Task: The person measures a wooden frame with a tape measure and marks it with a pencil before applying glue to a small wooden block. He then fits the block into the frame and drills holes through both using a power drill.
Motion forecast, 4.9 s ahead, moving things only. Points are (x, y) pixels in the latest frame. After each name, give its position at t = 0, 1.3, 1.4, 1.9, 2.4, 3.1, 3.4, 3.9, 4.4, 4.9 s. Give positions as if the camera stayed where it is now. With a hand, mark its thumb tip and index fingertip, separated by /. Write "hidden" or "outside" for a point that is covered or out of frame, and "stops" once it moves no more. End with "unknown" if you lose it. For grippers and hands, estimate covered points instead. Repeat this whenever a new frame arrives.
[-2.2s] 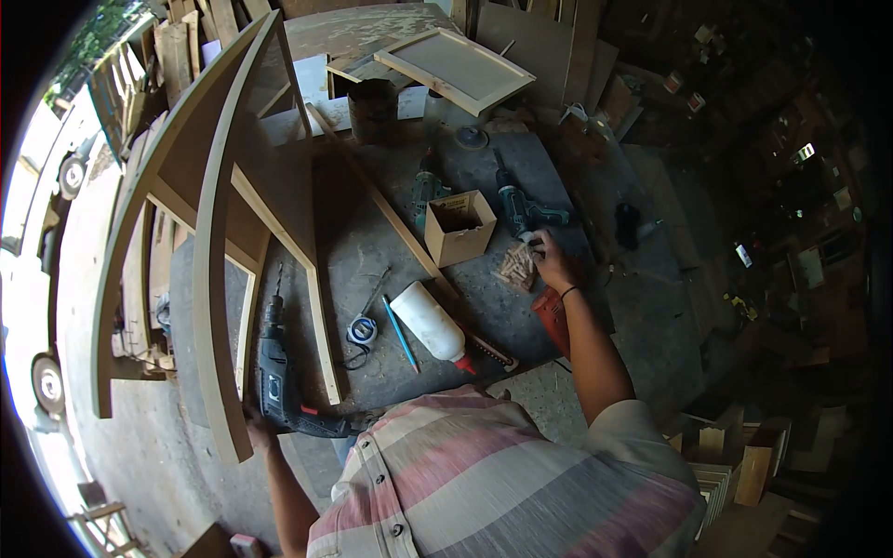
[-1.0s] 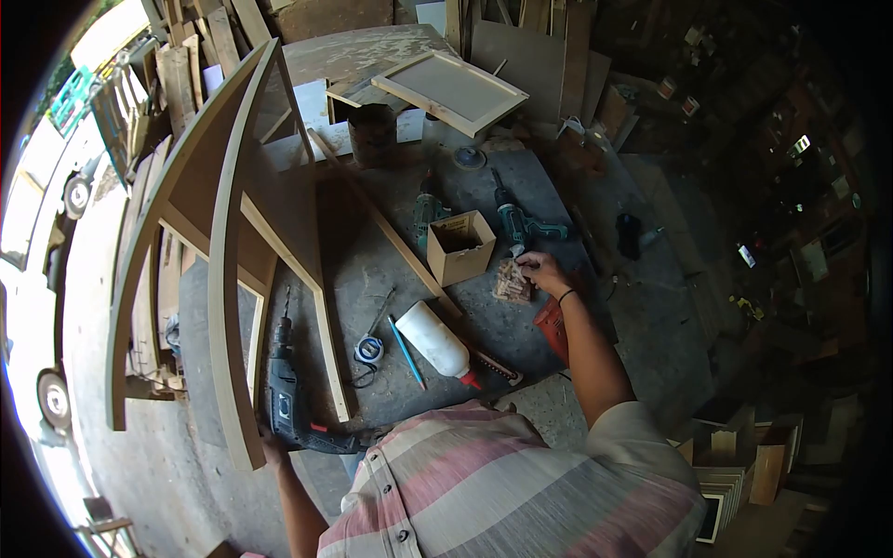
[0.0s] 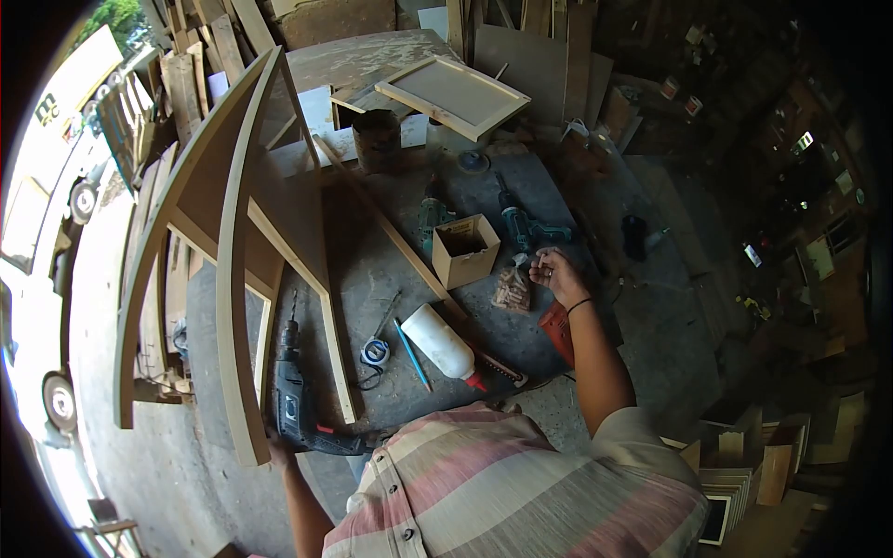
clear plastic bag of wooden dowels: (512, 287) (519, 302) (543, 298) (542, 284) (544, 284) (537, 279) (529, 287) (536, 272) (633, 225) (607, 233)
left hand: (267, 421)/(257, 417) (521, 317)/(501, 281) (549, 295)/(529, 270) (532, 277)/(525, 261) (538, 276)/(530, 266) (536, 285)/(519, 264) (536, 299)/(517, 272) (546, 292)/(527, 263) (623, 233)/(631, 209) (626, 226)/(633, 209)
right hand: (545, 258)/(544, 256) (524, 295)/(527, 296) (540, 283)/(537, 283) (545, 278)/(534, 266) (549, 274)/(544, 269) (549, 268)/(542, 265) (545, 276)/(533, 270) (542, 278)/(538, 275) (622, 234)/(627, 225) (590, 253)/(592, 241)

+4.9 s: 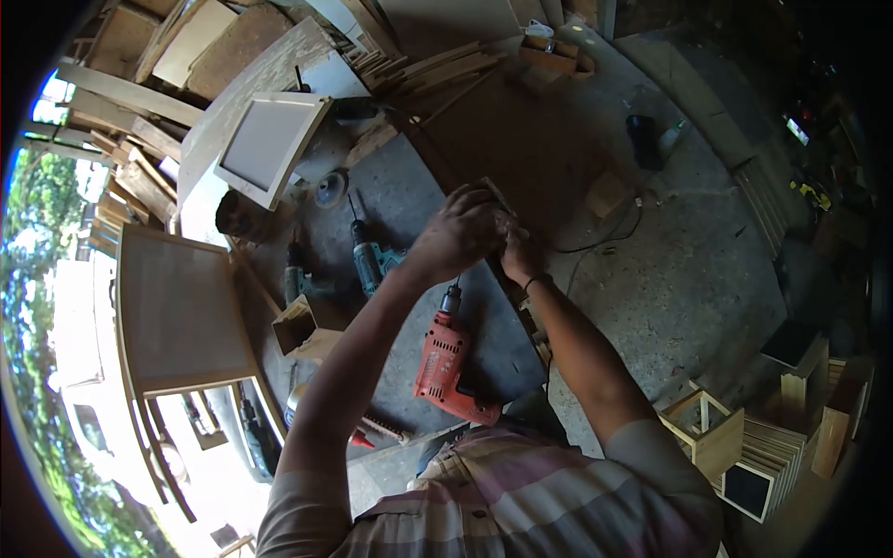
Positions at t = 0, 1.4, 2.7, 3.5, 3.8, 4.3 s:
small wooden dowel: hidden hidden (432, 336) (297, 522) (274, 519) (258, 493)
left hand: (489, 238)/(497, 201) (393, 419)/(385, 401) (385, 429)/(386, 413) (300, 525)/(304, 523) (272, 522)/(276, 520) (259, 494)/(263, 492)
right hand: (506, 243)/(510, 223) (512, 242)/(499, 236) (441, 337)/(440, 332) (297, 527)/(292, 523) (274, 520)/(273, 514) (255, 495)/(255, 491)

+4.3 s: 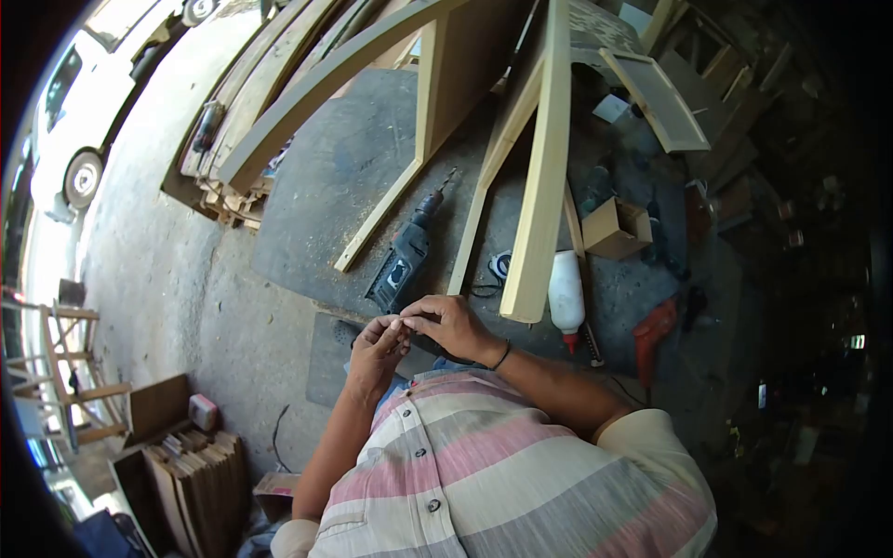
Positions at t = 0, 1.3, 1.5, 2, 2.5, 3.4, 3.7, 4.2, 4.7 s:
small wooden dowel: (402, 319) (360, 269) (352, 267) (330, 253) (333, 256) (329, 260) (330, 257) (332, 253) (333, 249)
left hand: (395, 321)/(400, 321) (339, 277)/(357, 282) (329, 286)/(343, 286) (327, 274)/(335, 279) (335, 272)/(334, 273) stops
right hand: (409, 319)/(406, 314) (361, 273)/(359, 268) (356, 265)/(351, 263) (334, 252)/(335, 247) (337, 257)/(337, 252) (331, 258)/(339, 255) (334, 258)/(341, 255) (333, 260)/(342, 256) (329, 245)/(337, 239)

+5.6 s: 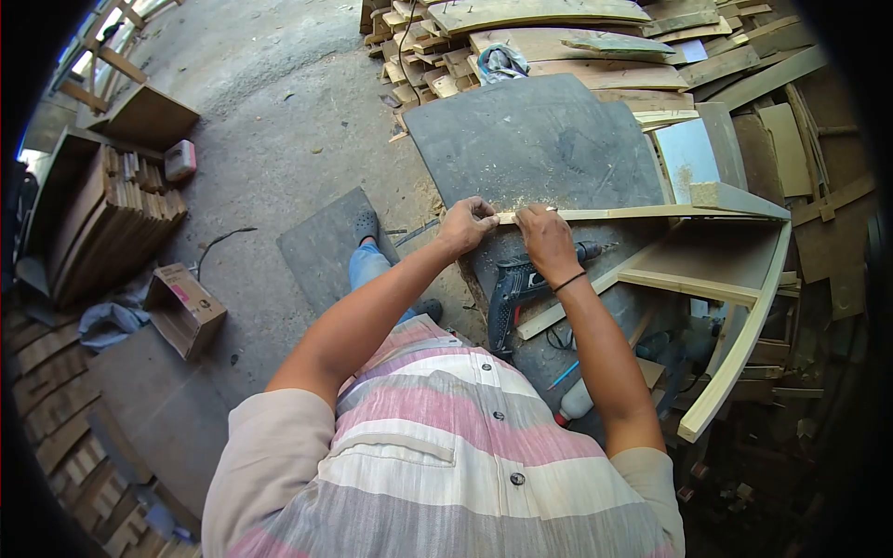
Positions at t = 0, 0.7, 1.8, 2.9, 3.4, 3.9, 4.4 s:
small wooden dowel: (522, 222) (517, 218) (504, 230) hidden (429, 257) (466, 271) (544, 292)
left hand: (496, 220)/(489, 218) (494, 219)/(487, 218) (494, 217)/(490, 216) (377, 248)/(382, 252) (410, 215)/(444, 228) (456, 238)/(486, 256) (538, 287)/(537, 294)
right hand: (524, 219)/(526, 224) (520, 215)/(523, 212) (508, 235)/(510, 214) (448, 246)/(448, 227) (481, 264)/(480, 246) (476, 286)/(477, 277) (550, 312)/(551, 302)

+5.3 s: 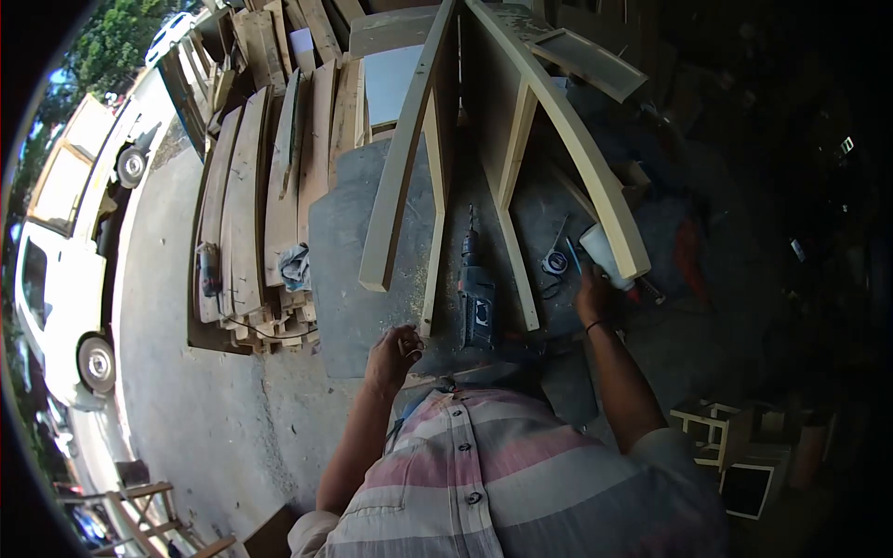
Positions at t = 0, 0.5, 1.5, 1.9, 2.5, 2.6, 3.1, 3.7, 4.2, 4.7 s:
blue pencil: (575, 257) (555, 246) (371, 243) (433, 228) hidden hidden hidden (404, 233) (425, 214) (453, 227)
blue and silver tape measure: (555, 262) (554, 261) (324, 268) (324, 120) (387, 23) (389, 26) (409, 28) stops
left hand: (401, 329)/(409, 326) (423, 325)/(433, 335) (330, 280)/(338, 270) (333, 128)/(324, 112) (385, 44)/(376, 20) (390, 45)/(379, 21) (410, 51)/(392, 23) (416, 46)/(406, 17) (414, 46)/(410, 14) (414, 43)/(413, 13)
right hand: (582, 275)/(586, 263) (543, 267)/(564, 250) (360, 255)/(359, 266) (417, 220)/(406, 225) (435, 208)/(426, 209) (435, 203)/(426, 204) (436, 210)/(426, 212) (432, 221)/(438, 201) (431, 217)/(454, 205) (458, 227)/(461, 221)

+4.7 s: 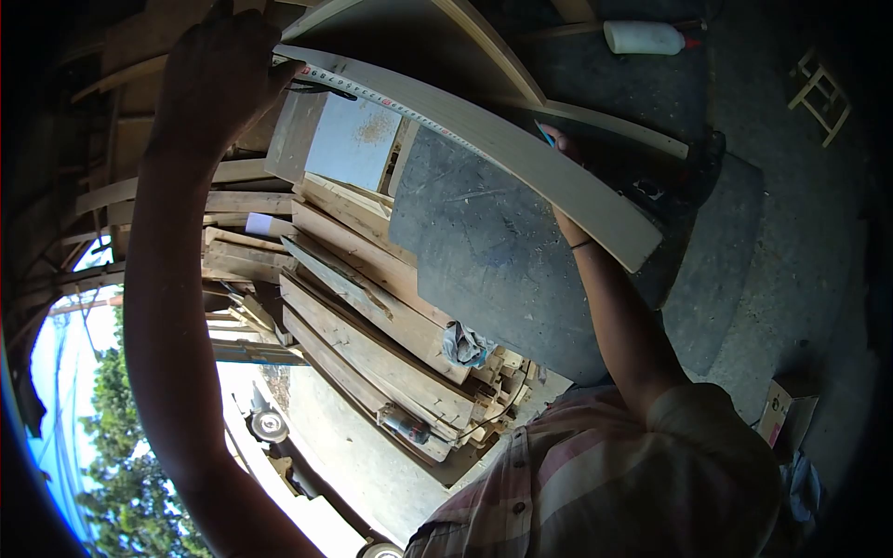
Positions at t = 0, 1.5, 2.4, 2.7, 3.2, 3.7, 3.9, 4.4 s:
blue pencil: (551, 142) hidden hidden hidden (569, 210) (697, 304) (779, 292) (860, 244)
blue and silver tape measure: (276, 61) (276, 64) (278, 64) (277, 64) (225, 148) (353, 349) (472, 393) (707, 385)
left hand: (294, 59)/(256, 48) (297, 62)/(260, 44) (295, 62)/(260, 41) (296, 62)/(258, 47) (242, 144)/(199, 157) (381, 319)/(372, 344) (489, 349)/(487, 366) (691, 348)/(688, 353)
right hand: (553, 140)/(545, 135) (484, 139)/(480, 136) (483, 137)/(482, 139) (487, 139)/(479, 126) (523, 177)/(517, 162) (649, 281)/(643, 274) (742, 282)/(738, 271) (843, 252)/(840, 232)

